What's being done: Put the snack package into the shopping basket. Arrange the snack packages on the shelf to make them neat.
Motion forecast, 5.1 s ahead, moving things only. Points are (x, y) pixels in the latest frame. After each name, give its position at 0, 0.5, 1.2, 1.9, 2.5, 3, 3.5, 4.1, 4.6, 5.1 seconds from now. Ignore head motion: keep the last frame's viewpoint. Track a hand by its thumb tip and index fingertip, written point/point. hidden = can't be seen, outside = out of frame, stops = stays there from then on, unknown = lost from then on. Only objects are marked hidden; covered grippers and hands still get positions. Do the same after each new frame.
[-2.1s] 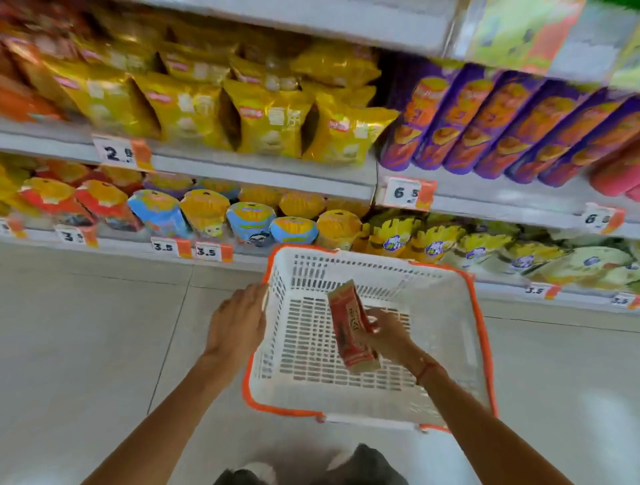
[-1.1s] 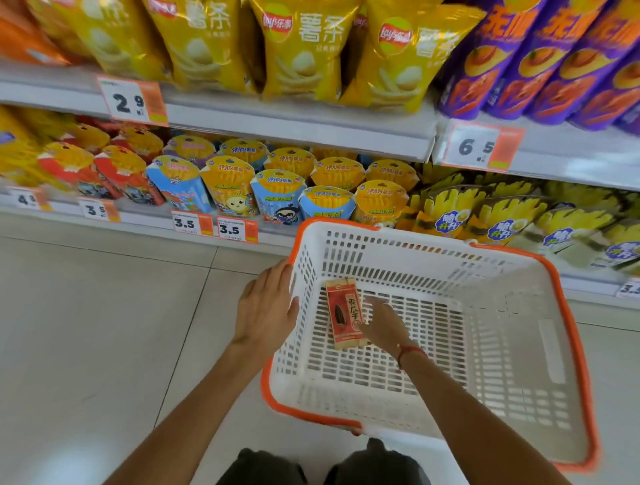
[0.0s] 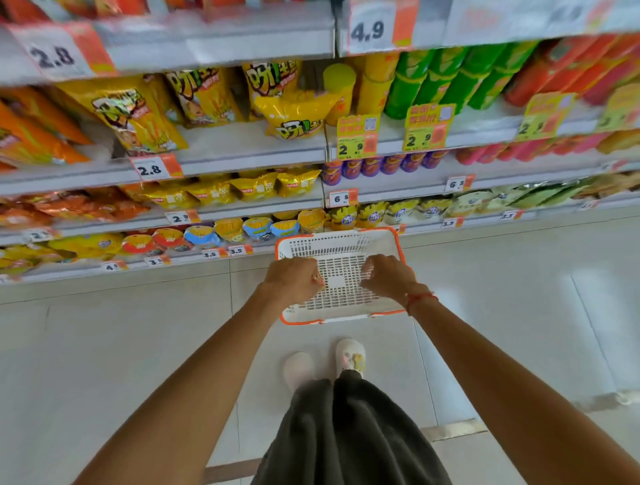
left hand: (318, 279)/(313, 270) (382, 335)/(390, 319) outside outside outside unknown
right hand: (363, 281)/(362, 269) (423, 359)/(429, 347) outside outside outside unknown

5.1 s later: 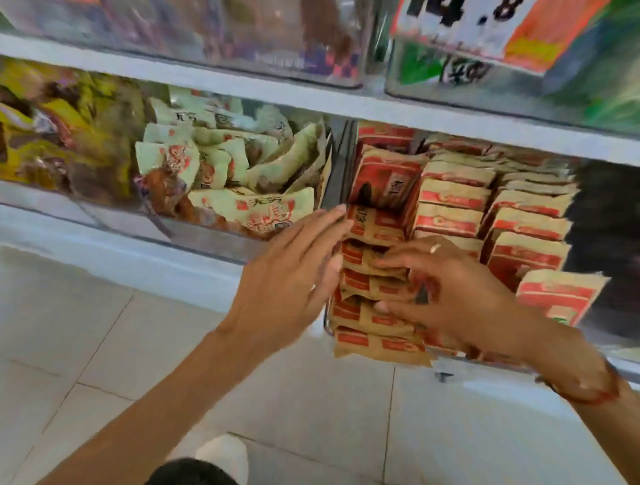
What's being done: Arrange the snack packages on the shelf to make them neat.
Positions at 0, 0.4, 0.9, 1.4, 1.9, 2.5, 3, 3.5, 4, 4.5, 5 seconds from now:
red and tan sunflower seed packet: (383, 183) (383, 183) (383, 183) (383, 183) (382, 219) (382, 212) (421, 367) (358, 376) (380, 399) (366, 383) (337, 401)
left hand: (337, 248)/(344, 219) (343, 262)/(346, 239) (348, 266)/(355, 237) (356, 266)/(349, 220) (349, 267)/(349, 224) (340, 257)/(338, 235) (373, 386)/(379, 385) (345, 435)/(353, 389) (358, 431)/(377, 410) (328, 429)/(350, 395) outside/(317, 351)
right hand: (379, 306)/(366, 261) (389, 307)/(386, 295) (409, 207)/(404, 195) (387, 234)/(398, 167) (397, 225)/(412, 164) (410, 175)/(407, 151) unknown

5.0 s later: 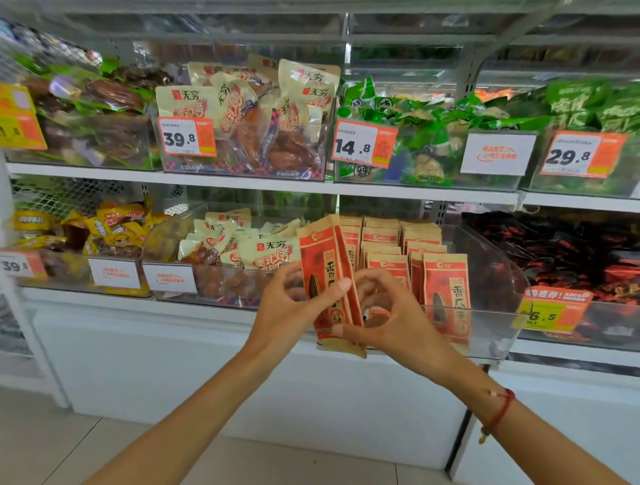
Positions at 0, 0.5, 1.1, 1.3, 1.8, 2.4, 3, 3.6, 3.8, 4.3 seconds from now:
red and tan sunflower seed packet: (331, 285) (341, 308) (336, 289) (332, 275) (334, 260) (348, 256) (334, 277) (355, 307) (338, 279) (338, 275)
left hand: (345, 281)/(318, 257) (348, 304)/(349, 283) (340, 281)/(334, 260) (335, 270)/(329, 250) (341, 269)/(320, 249) (342, 271)/(330, 253) (331, 263)/(339, 260) (362, 294)/(353, 265) (343, 265)/(333, 251) (343, 273)/(317, 244)
right hand: (332, 328)/(345, 280) (353, 274)/(344, 267) (344, 290)/(342, 263) (343, 290)/(336, 263) (359, 283)/(357, 256) (335, 306)/(364, 241) (338, 317)/(333, 277) (367, 268)/(354, 256) (349, 290)/(346, 261) (353, 285)/(359, 255)

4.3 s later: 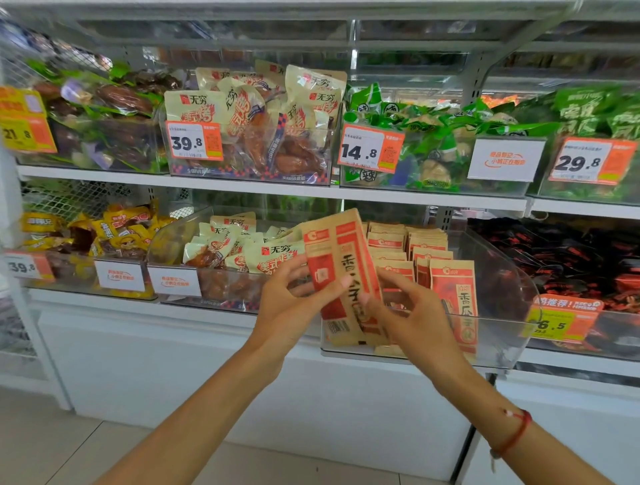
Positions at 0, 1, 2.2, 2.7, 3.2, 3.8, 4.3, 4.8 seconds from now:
red and tan sunflower seed packet: (344, 280) (343, 269) (364, 216) (350, 253) (351, 272) (347, 274) (347, 274) hidden
red and tan sunflower seed packet: hidden hidden hidden hidden (353, 238) (353, 238) (347, 253) (373, 210)
left hand: (349, 278)/(323, 249) (332, 268)/(345, 263) (345, 219)/(344, 192) (341, 236)/(324, 196) (354, 254)/(363, 251) (330, 268)/(339, 254) (325, 276)/(325, 257) (320, 263)/(325, 248)
right hand: (360, 290)/(365, 260) (346, 305)/(352, 270) (379, 215)/(376, 199) (366, 250)/(365, 245) (398, 279)/(388, 247) (375, 258)/(372, 235) (359, 242)/(357, 246) (405, 209)/(415, 194)

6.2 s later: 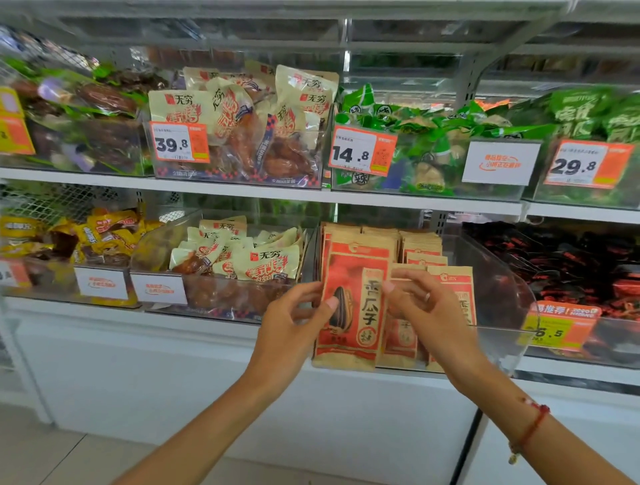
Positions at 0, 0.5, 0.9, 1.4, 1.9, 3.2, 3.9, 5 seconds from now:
red and tan sunflower seed packet: (354, 303) (336, 289) (336, 320) (350, 327) (322, 281) (339, 300) (351, 329) (352, 286)
left hand: (337, 297)/(335, 281) (332, 284)/(319, 264) (357, 302)/(344, 280) (353, 305)/(355, 285) (330, 273)/(309, 254) (347, 288)/(340, 277) (363, 329)/(355, 288) (337, 284)/(327, 265)
right hand: (383, 283)/(385, 269) (352, 310)/(362, 284) (352, 315)/(346, 301) (365, 291)/(356, 277) (347, 309)/(344, 279) (345, 335)/(339, 296) (373, 287)/(358, 274) (377, 297)/(373, 275)

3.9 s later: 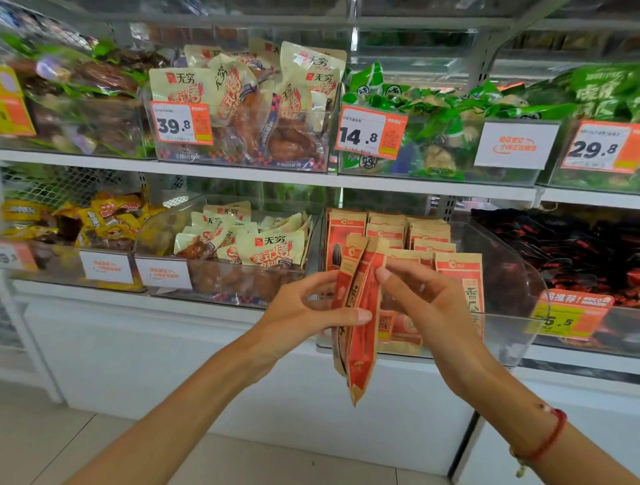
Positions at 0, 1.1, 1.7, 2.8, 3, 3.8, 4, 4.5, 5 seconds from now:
red and tan sunflower seed packet: (358, 315) (358, 272) (359, 263) (385, 258) (373, 229) (344, 220) (356, 212) (349, 268) (352, 270)
left hand: (371, 315)/(362, 273) (344, 268)/(334, 249) (349, 260)/(349, 243) (358, 275)/(359, 240) (337, 245)/(341, 212) (292, 247)/(291, 231) (287, 255)/(286, 233) stops
right hand: (382, 272)/(367, 258) (385, 283)/(381, 260) (367, 294)/(370, 261) (401, 241)/(416, 194) (405, 205)/(408, 190) (345, 190)/(338, 179) (362, 185)/(359, 175) (347, 257)/(336, 252) (344, 227)/(343, 212)

